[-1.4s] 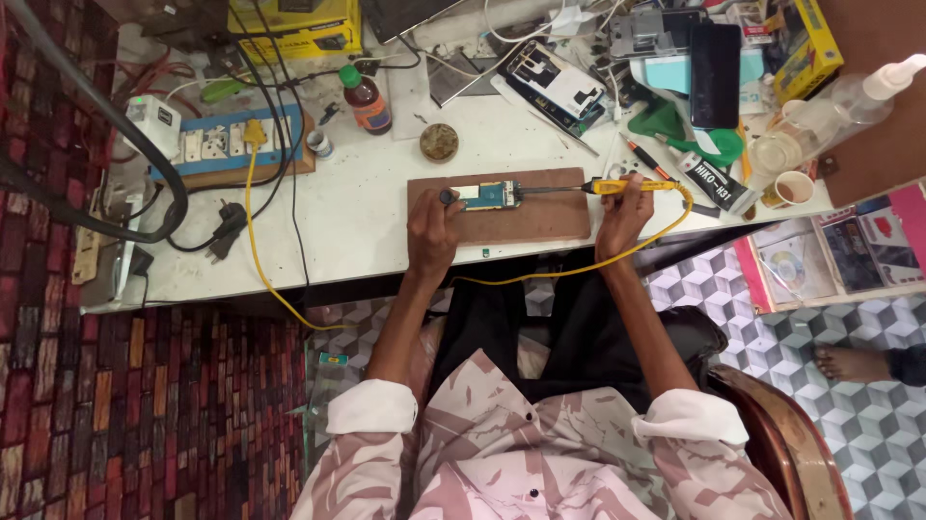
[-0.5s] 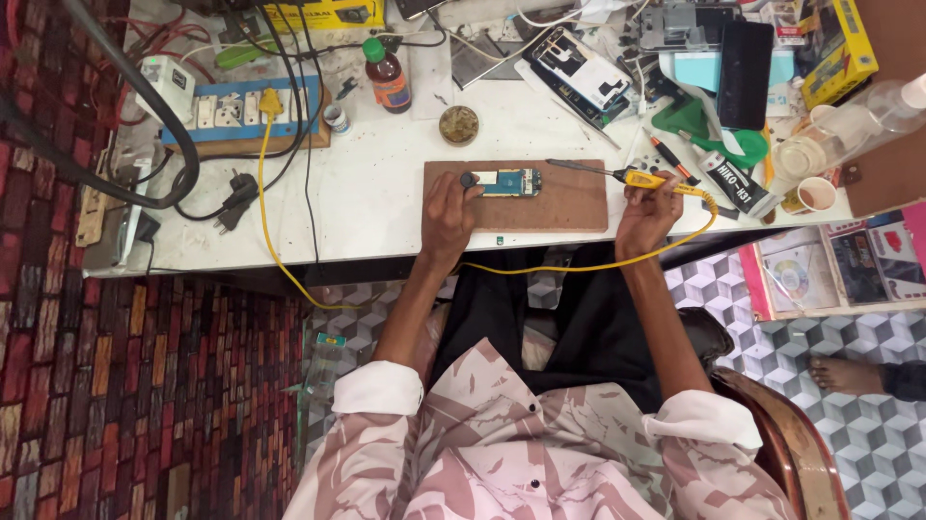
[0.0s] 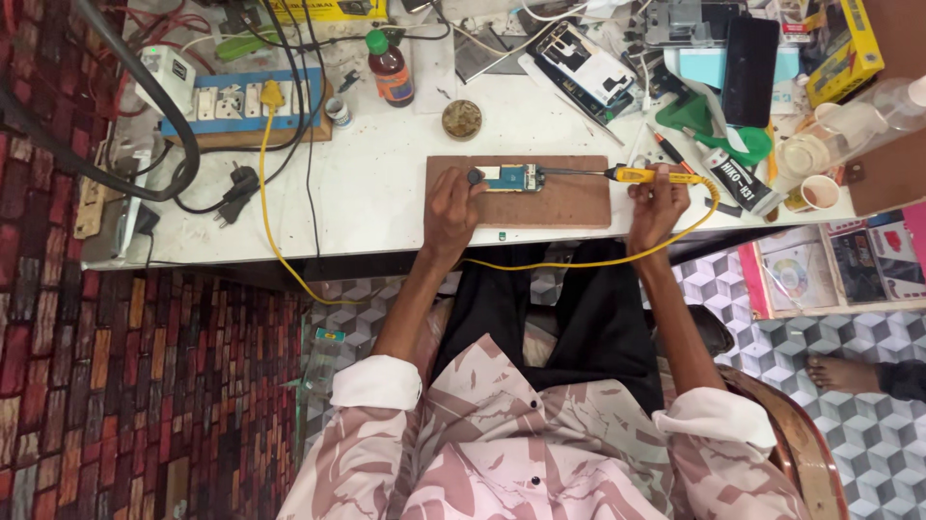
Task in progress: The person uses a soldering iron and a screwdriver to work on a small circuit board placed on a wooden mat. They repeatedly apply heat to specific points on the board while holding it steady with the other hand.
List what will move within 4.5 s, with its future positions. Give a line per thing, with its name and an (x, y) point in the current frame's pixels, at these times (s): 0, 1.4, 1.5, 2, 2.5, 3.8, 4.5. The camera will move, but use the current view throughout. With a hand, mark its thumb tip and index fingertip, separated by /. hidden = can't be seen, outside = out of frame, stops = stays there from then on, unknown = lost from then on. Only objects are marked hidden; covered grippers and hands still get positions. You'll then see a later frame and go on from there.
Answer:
yellow soldering iron: (627, 175) (574, 126) (579, 127) (622, 125) (534, 117) (523, 129) (520, 131)
right hand: (667, 166)/(653, 171) (571, 99)/(576, 108) (585, 100)/(590, 111) (665, 126)/(642, 120) (559, 115)/(541, 109) (539, 134)/(529, 125) (538, 138)/(526, 128)

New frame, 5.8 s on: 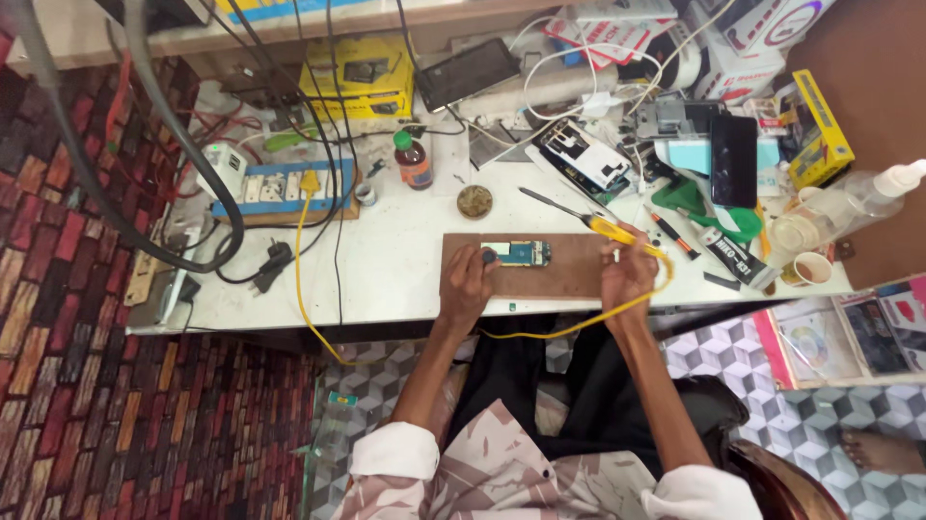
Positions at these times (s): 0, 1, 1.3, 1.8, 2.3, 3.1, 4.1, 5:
yellow soldering iron: (602, 227) (634, 258) (631, 258) (631, 258) (626, 257) (620, 232) (578, 192) (576, 206)
right hand: (642, 238)/(620, 227) (685, 262)/(656, 257) (679, 260)/(651, 257) (680, 261)/(653, 254) (674, 258)/(648, 253) (650, 221)/(637, 228) (569, 195)/(575, 193) (575, 195)/(577, 181)

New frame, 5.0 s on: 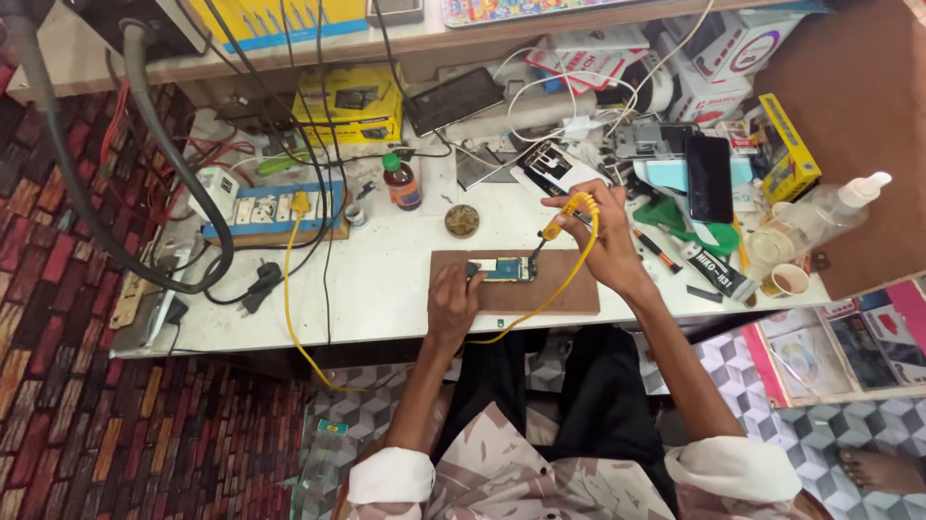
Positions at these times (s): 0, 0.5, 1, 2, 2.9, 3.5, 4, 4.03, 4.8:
yellow soldering iron: (556, 228) (543, 232) (633, 249) (619, 269) (617, 273) (620, 266) stops
right hand: (554, 218)/(556, 205) (539, 231)/(542, 217) (691, 246)/(682, 245) (670, 268)/(659, 274) (663, 263)/(655, 268) (664, 249)/(660, 258) (676, 250)/(668, 259) stops

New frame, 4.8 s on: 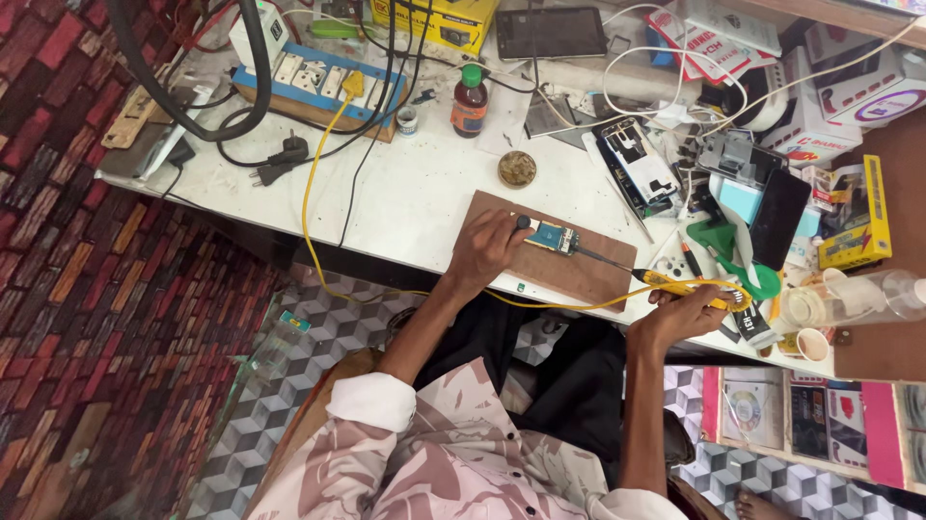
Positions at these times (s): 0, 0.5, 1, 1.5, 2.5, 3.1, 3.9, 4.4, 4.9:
yellow soldering iron: (654, 279) (652, 264) (662, 262) (659, 257) (657, 246) (651, 240) (644, 285) (636, 291) (628, 258)
small black-handled screwdriver: (521, 224) (518, 221) (515, 217) (516, 213) (508, 213) (504, 211) (498, 221) (501, 226) (508, 227)
left hand: (530, 230)/(516, 227) (526, 227)/(512, 226) (524, 225)/(511, 223) (523, 221)/(511, 219) (519, 221)/(509, 215) (515, 219)/(507, 214) (510, 227)/(504, 223) (513, 229)/(503, 229) (517, 231)/(507, 229)
right hand: (718, 283)/(708, 286) (721, 253)/(701, 276) (740, 261)/(717, 277) (733, 257)/(710, 278) (722, 234)/(701, 243) (699, 227)/(690, 242) (676, 290)/(662, 282) (659, 298)/(650, 290) (639, 251)/(637, 256)

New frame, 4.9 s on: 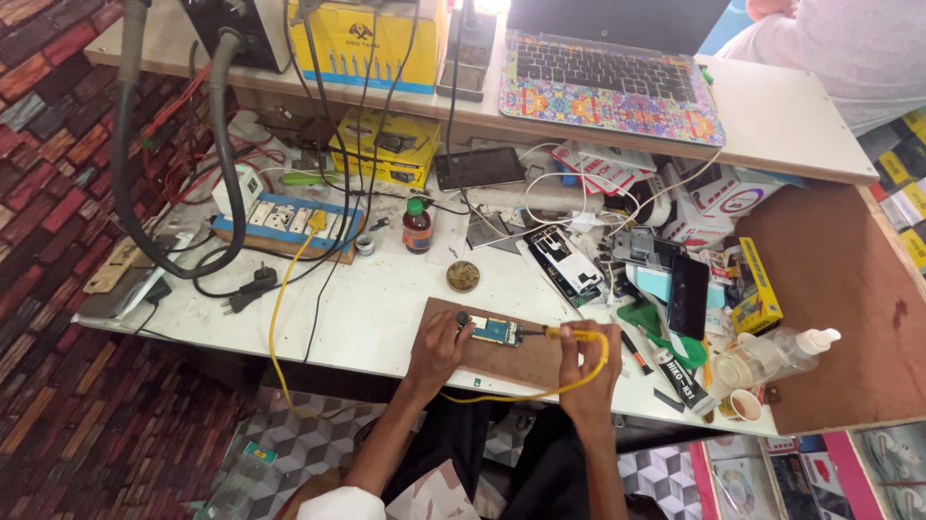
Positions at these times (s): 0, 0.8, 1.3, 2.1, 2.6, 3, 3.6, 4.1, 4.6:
yellow soldering iron: (561, 332) (584, 337) (590, 342) (609, 328) (607, 354) (611, 367) (607, 366) stops
small black-handled screwdriver: (462, 321) (456, 310) (449, 309) (448, 309) (447, 301) (453, 289) (456, 303) stops
left hand: (469, 323)/(461, 322) (466, 316)/(459, 311) (460, 311)/(454, 308) (460, 313)/(450, 308) (445, 303)/(450, 298) (454, 290)/(455, 287) (457, 305)/(460, 304) (462, 304)/(467, 301) (463, 301)/(471, 295)
right hand: (569, 325)/(569, 330) (612, 332)/(597, 337) (621, 335)/(604, 339) (646, 327)/(625, 332) (643, 364)/(622, 356) (645, 376)/(624, 369) stops

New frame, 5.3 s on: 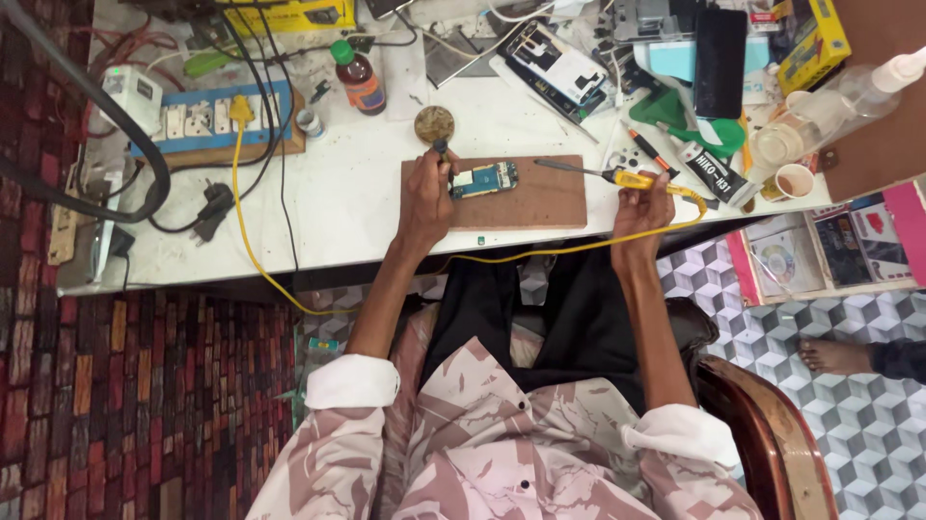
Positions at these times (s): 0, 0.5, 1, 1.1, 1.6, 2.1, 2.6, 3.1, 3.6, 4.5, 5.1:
yellow soldering iron: (625, 178) (597, 168) (600, 164) (597, 164) (594, 164) (569, 138) (552, 127) (543, 125) (543, 125) (596, 154) (617, 169)
small black-handled screwdriver: (443, 157) (444, 161) (441, 159) (441, 161) (438, 157) (441, 157) (438, 154) (446, 147) (436, 146) (452, 153) (419, 165)
left hand: (444, 162)/(454, 159) (443, 167)/(448, 170) (436, 167)/(449, 163) (441, 164)/(449, 168) (437, 161)/(442, 156) (440, 165)/(444, 163) (438, 171)/(441, 164) (441, 165)/(444, 155) (437, 161)/(440, 159) (448, 164)/(445, 152) (426, 171)/(428, 169)
right hand: (670, 178)/(645, 178) (638, 162)/(615, 165) (641, 156)/(618, 159) (637, 154)/(614, 159) (634, 152)/(617, 156) (591, 110)/(588, 126) (561, 101)/(564, 122) (547, 105)/(557, 125) (544, 104)/(556, 123) (620, 139)/(608, 154) (659, 173)/(643, 165)

